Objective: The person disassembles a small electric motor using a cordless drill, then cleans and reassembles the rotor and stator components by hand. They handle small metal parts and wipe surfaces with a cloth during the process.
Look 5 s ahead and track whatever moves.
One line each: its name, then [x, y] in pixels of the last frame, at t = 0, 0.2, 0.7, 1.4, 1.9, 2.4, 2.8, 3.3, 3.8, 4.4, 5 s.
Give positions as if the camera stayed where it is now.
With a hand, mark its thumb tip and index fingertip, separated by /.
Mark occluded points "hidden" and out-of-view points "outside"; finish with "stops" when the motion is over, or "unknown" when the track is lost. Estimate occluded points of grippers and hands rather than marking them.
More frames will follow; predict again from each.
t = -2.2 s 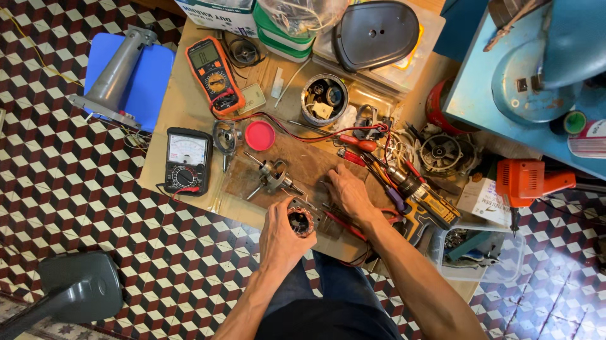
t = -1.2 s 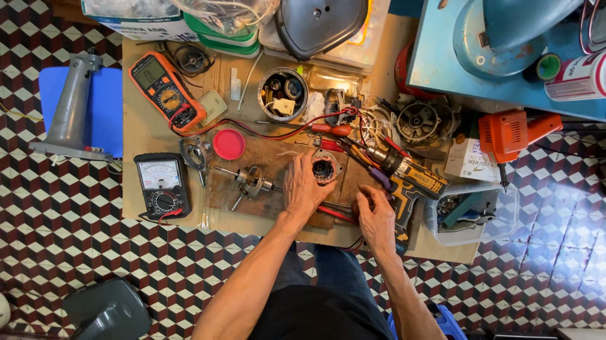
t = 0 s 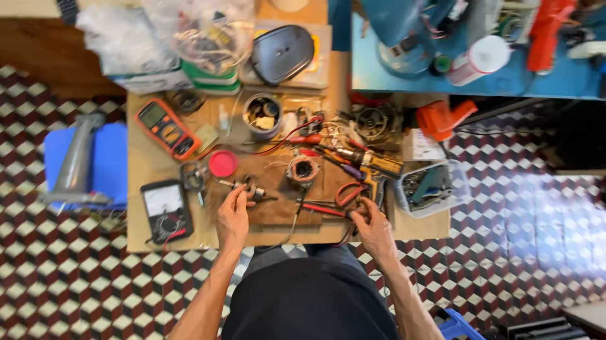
white plastic jar with red label: [479, 60] [479, 60] [465, 76] [405, 135] [400, 124] [402, 118] [404, 118] [405, 112] [459, 91] [490, 53] [490, 53]
handful of small metal bushings: hidden hidden hidden hidden [385, 115] [381, 121] [381, 120] [370, 114] [379, 111] stops
left hand: [242, 194]/[246, 186] [284, 172]/[295, 178] [344, 158]/[339, 146] [370, 106]/[390, 104] [371, 102]/[402, 97] [364, 99]/[390, 87] [364, 96]/[389, 84] [363, 88]/[381, 78] [375, 88]/[396, 75] [363, 84]/[395, 81] [366, 81]/[404, 77]
right hand: [354, 213]/[361, 198] [384, 202]/[382, 197] [456, 83]/[496, 72] [398, 150]/[416, 115] [394, 143]/[407, 105] [393, 140]/[411, 100] [393, 142]/[410, 104] [388, 137]/[413, 106] [436, 105]/[466, 97] [449, 105]/[463, 96] [390, 101]/[391, 92]

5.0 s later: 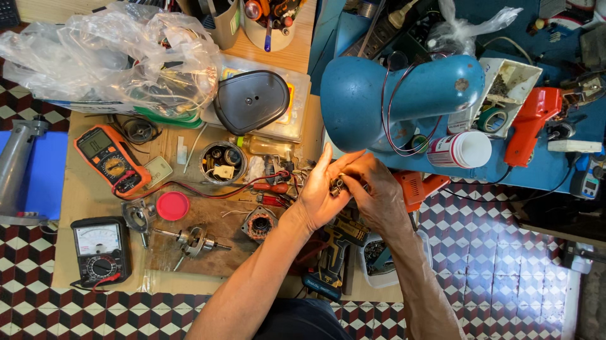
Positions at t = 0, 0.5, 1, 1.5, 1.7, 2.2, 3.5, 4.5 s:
left hand: [327, 143]/[368, 147] [324, 147]/[361, 146] [318, 146]/[356, 143] [315, 147]/[355, 144] [321, 149]/[358, 142] [320, 149]/[356, 143] [318, 149]/[355, 143] [313, 146]/[354, 143]
right hand: [347, 179]/[348, 169] [360, 172]/[359, 167] [357, 174]/[359, 168] [344, 193]/[346, 184] [332, 197]/[341, 186] [336, 194]/[343, 183] [344, 187]/[344, 183] [354, 184]/[349, 178]

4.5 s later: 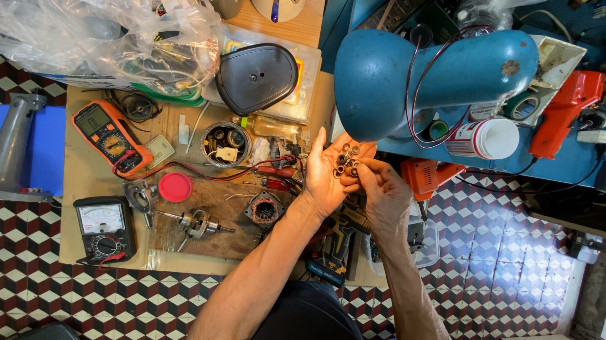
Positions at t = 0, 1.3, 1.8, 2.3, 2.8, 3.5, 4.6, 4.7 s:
handful of small metal bushings: [346, 161] [344, 161] [344, 163] [341, 165] [328, 172] [330, 182] [312, 183] [311, 183]
left hand: [320, 126]/[365, 124] [320, 130]/[363, 125] [320, 132]/[360, 129] [326, 133]/[362, 133] [321, 145]/[345, 144] [332, 155]/[347, 156] [329, 155]/[336, 161] [312, 155]/[319, 163]

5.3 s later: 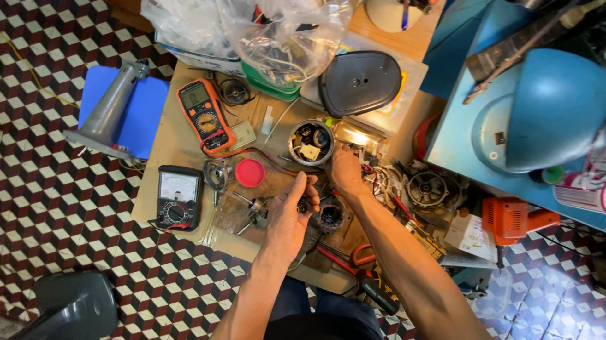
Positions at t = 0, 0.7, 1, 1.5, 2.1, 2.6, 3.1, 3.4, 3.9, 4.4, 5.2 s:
handful of small metal bushings: [304, 202] [354, 193] [379, 205] [420, 224] hidden hidden hidden hidden hidden hidden hidden
crumpled white tissue: [375, 168] [396, 184] [427, 189] [454, 196] [457, 191] [458, 190] [453, 192] [461, 194] [460, 186] [462, 187] [441, 209]
left hand: [300, 179]/[312, 181] [361, 167]/[362, 177] [418, 179]/[418, 186] [439, 195]/[440, 206] [441, 186]/[447, 190] [443, 182]/[450, 189] [440, 187]/[447, 187] [449, 187]/[454, 186] [452, 191]/[455, 182] [453, 194]/[453, 183] [435, 177]/[434, 179]
right hand: [336, 156]/[336, 155] [407, 184]/[405, 180] [434, 192]/[433, 180] [462, 187]/[446, 197] [463, 197]/[471, 190] [464, 205]/[471, 189] [461, 204]/[464, 196] [462, 203]/[471, 195] [469, 198]/[465, 193] [477, 198]/[473, 194] [452, 188]/[443, 185]

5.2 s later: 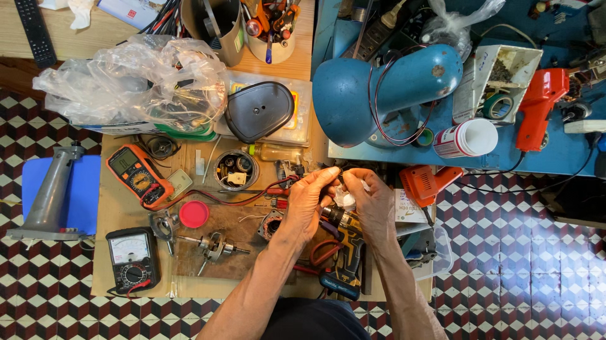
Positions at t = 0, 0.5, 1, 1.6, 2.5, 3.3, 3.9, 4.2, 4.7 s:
single small metal bushing: [341, 173] [342, 175] [342, 176] [341, 172] [344, 170] [410, 196] [399, 193] [399, 199] [378, 193]
crumpled white tissue: [346, 196] [346, 197] [347, 198] [349, 194] [355, 194] [399, 213] [391, 213] [392, 220] [375, 214]
left hand: [331, 172]/[333, 173] [332, 174]/[336, 176] [333, 175]/[337, 177] [332, 173]/[339, 174] [337, 173]/[345, 172] [333, 157]/[361, 152] [335, 159]/[361, 152] [341, 159]/[367, 154] [334, 162]/[356, 156]
right hand: [348, 176]/[344, 176] [349, 177]/[344, 176] [351, 178]/[345, 178] [344, 178]/[343, 176] [346, 182]/[350, 174] [414, 201]/[412, 198] [403, 201]/[400, 199] [402, 206]/[401, 206] [382, 199]/[381, 200]

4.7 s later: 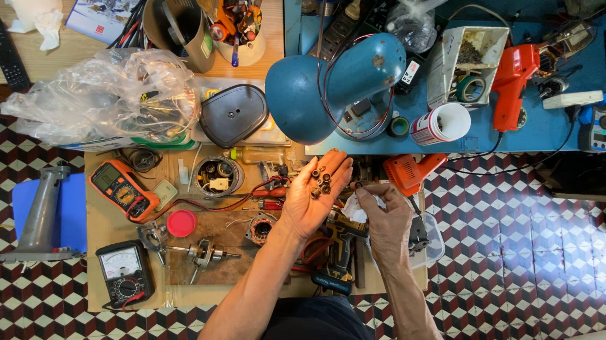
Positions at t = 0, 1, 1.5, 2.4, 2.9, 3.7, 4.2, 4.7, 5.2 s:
white plastic jar with red label: [442, 125] [442, 125] [442, 125] [442, 125] [442, 125] [442, 125] [430, 130] [365, 179] [311, 200]
handful of small metal bushings: [320, 183] [311, 179] [315, 182] [314, 177] [310, 186] [300, 187] [294, 189] [281, 194] [260, 202]
crumpled white tissue: [357, 207] [342, 185] [336, 172] [333, 169] [336, 157] [333, 209] hidden hidden hidden
left hand: [313, 159]/[334, 150] [305, 161]/[327, 150] [311, 160]/[327, 154] [310, 158]/[326, 154] [303, 168]/[322, 161] [318, 184]/[325, 184] [293, 173]/[302, 174] [277, 171]/[285, 172] [251, 180]/[263, 179]
right hand: [361, 191]/[362, 192] [331, 177]/[334, 170] [321, 169]/[326, 162] [321, 165]/[324, 162] [336, 138]/[348, 135] [330, 190]/[328, 187] [407, 140]/[448, 127] [352, 191]/[379, 159] [304, 219]/[323, 182]

